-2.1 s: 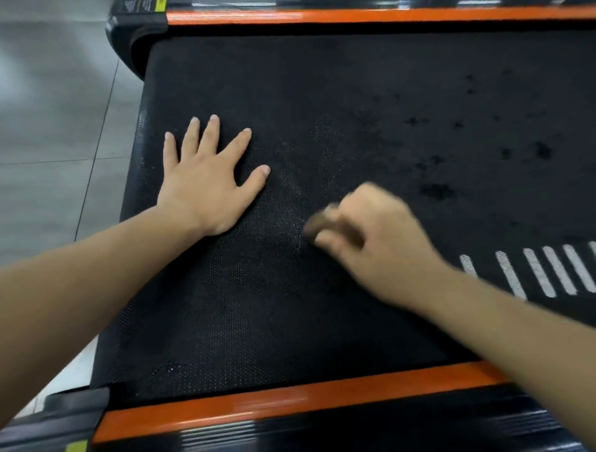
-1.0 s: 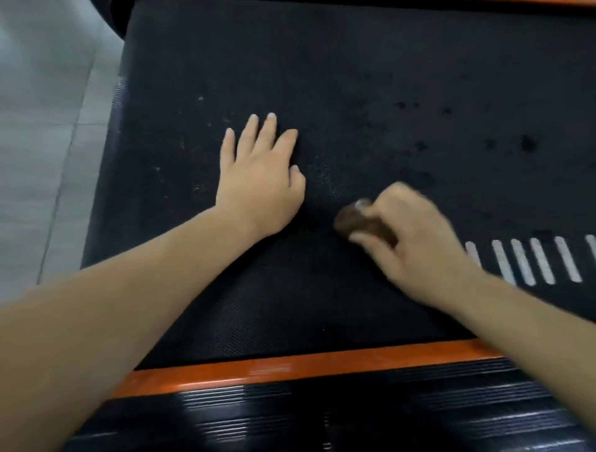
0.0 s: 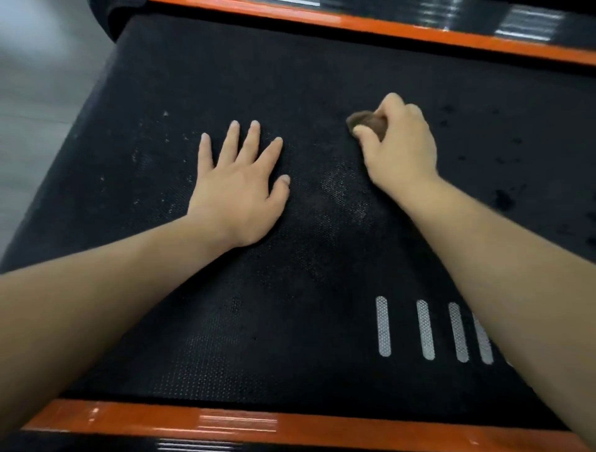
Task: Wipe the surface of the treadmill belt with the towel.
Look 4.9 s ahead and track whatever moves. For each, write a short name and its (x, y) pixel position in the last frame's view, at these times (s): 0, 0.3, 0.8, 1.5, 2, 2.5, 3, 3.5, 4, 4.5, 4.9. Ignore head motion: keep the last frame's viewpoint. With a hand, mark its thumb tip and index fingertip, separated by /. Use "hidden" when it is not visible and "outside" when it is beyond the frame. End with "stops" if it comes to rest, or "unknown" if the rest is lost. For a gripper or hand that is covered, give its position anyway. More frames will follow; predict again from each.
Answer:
small folded brown towel: (369, 124) (369, 108) (321, 106) (345, 53) (311, 55) (373, 43) (373, 73) (370, 116) (417, 91) (376, 158) (373, 205)
right hand: (354, 124)/(374, 121) (355, 111)/(374, 106) (311, 114)/(326, 105) (335, 55)/(352, 46) (301, 64)/(314, 56) (362, 48)/(377, 39) (366, 78)/(378, 69) (368, 121)/(383, 119) (409, 89)/(422, 88) (372, 164)/(384, 164) (369, 218)/(382, 214)

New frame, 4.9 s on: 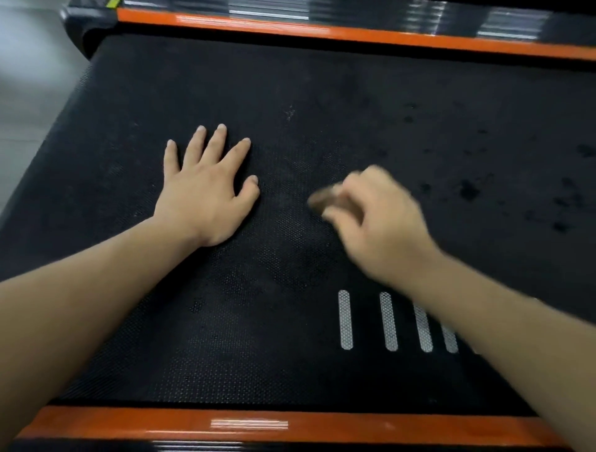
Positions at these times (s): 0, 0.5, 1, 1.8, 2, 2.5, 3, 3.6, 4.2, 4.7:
small folded brown towel: (332, 200) (334, 274) (422, 225) (401, 193) (352, 262) (386, 172) (411, 103) (374, 114) (364, 66) (420, 74)
left hand: (253, 176)/(242, 139) (289, 206)/(278, 169) (313, 227)/(292, 182) (314, 223)/(293, 188) (306, 178)/(300, 154) (311, 172)/(305, 139) (321, 173)/(312, 138) (328, 173)/(312, 137) stops
right hand: (328, 213)/(341, 208) (332, 292)/(338, 281) (413, 228)/(426, 226) (390, 193)/(404, 185) (347, 277)/(357, 262) (377, 183)/(384, 169) (402, 105)/(419, 97) (366, 122)/(379, 114) (355, 71)/(368, 61) (409, 82)/(421, 73)

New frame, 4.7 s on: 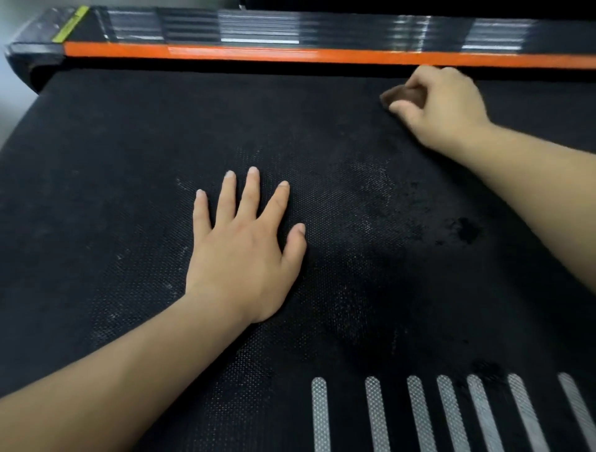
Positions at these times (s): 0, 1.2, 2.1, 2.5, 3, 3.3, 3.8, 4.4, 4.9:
small folded brown towel: (402, 96) (458, 190) (472, 248) (457, 225) (433, 234) (425, 200) (420, 147) (414, 89) (384, 99)
left hand: (298, 222)/(281, 177) (298, 224)/(281, 181) (352, 230)/(341, 188) (353, 229)/(340, 188) (355, 229)/(341, 187) (356, 230)/(342, 186) (361, 231)/(345, 188) (362, 231)/(345, 186) (365, 229)/(348, 184)
right hand: (390, 105)/(403, 94) (438, 191)/(457, 185) (457, 262)/(470, 250) (441, 233)/(452, 223) (417, 257)/(420, 237) (412, 212)/(421, 197) (408, 156)/(421, 144) (399, 97)/(416, 86) (375, 106)/(389, 96)

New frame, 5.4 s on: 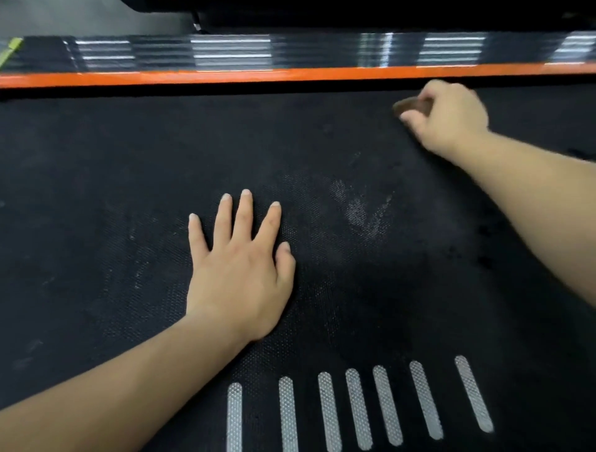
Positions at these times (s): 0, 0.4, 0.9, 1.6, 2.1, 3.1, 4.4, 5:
small folded brown towel: (412, 107) (452, 137) (437, 196) (469, 263) (494, 305) (491, 242) (465, 152) (433, 160)
left hand: (283, 240)/(273, 198) (284, 240)/(273, 199) (283, 240)/(272, 200) (283, 242)/(271, 204) (369, 296)/(359, 249) (385, 280)/(372, 236) (394, 224)/(374, 191) (402, 225)/(374, 190)
right hand: (398, 116)/(414, 106) (434, 143)/(452, 136) (425, 198)/(444, 202) (461, 266)/(469, 260) (478, 315)/(498, 311) (480, 247)/(497, 240) (454, 156)/(464, 153) (424, 170)/(433, 162)

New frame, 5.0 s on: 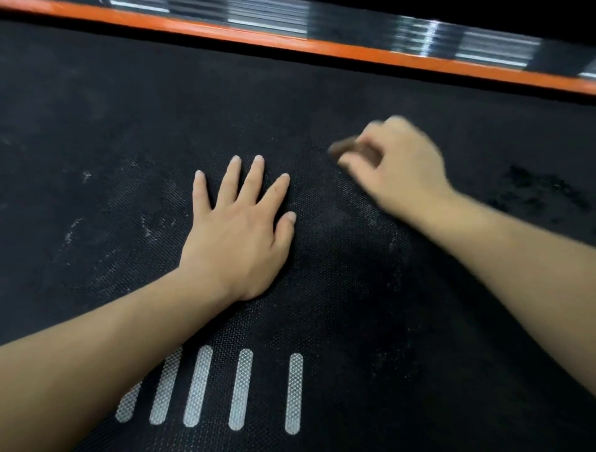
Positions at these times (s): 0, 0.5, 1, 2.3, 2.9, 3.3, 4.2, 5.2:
small folded brown towel: (354, 149) (365, 100) (334, 89) (382, 102) (391, 127) (398, 151) (400, 215) (437, 260)
left hand: (290, 210)/(283, 170) (309, 208)/(290, 167) (328, 202)/(307, 156) (328, 203)/(306, 157) (328, 205)/(304, 161) (326, 205)/(304, 163) (325, 205)/(301, 165) (358, 248)/(337, 197)
right hand: (341, 158)/(357, 152) (357, 97)/(372, 95) (322, 88)/(340, 93) (368, 107)/(391, 103) (377, 132)/(399, 124) (396, 151)/(410, 145) (401, 214)/(406, 206) (442, 269)/(441, 259)

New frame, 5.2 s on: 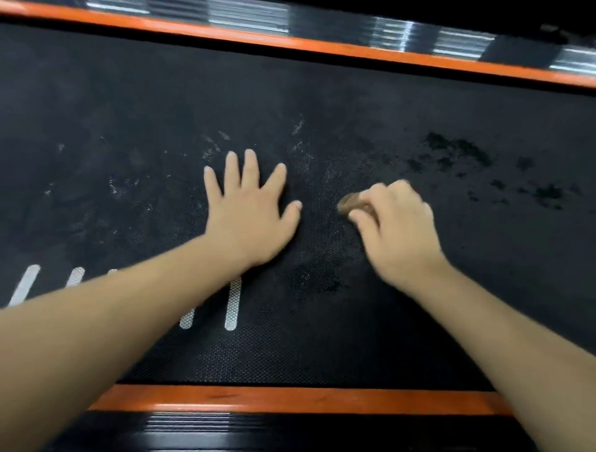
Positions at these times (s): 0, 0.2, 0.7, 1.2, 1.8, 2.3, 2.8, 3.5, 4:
small folded brown towel: (355, 204) (352, 235) (406, 207) (390, 194) (381, 161) (385, 117) (361, 109) (345, 82) (385, 92)
left hand: (294, 199)/(278, 161) (301, 206)/(289, 169) (305, 205)/(289, 171) (325, 182)/(313, 157) (328, 183)/(316, 153) (330, 183)/(318, 151) stops
right hand: (355, 208)/(361, 206) (354, 239)/(359, 234) (403, 204)/(407, 206) (389, 199)/(396, 197) (376, 162)/(378, 160) (380, 116)/(391, 113) (355, 112)/(364, 108) (340, 84)/(353, 78) (379, 95)/(393, 91)

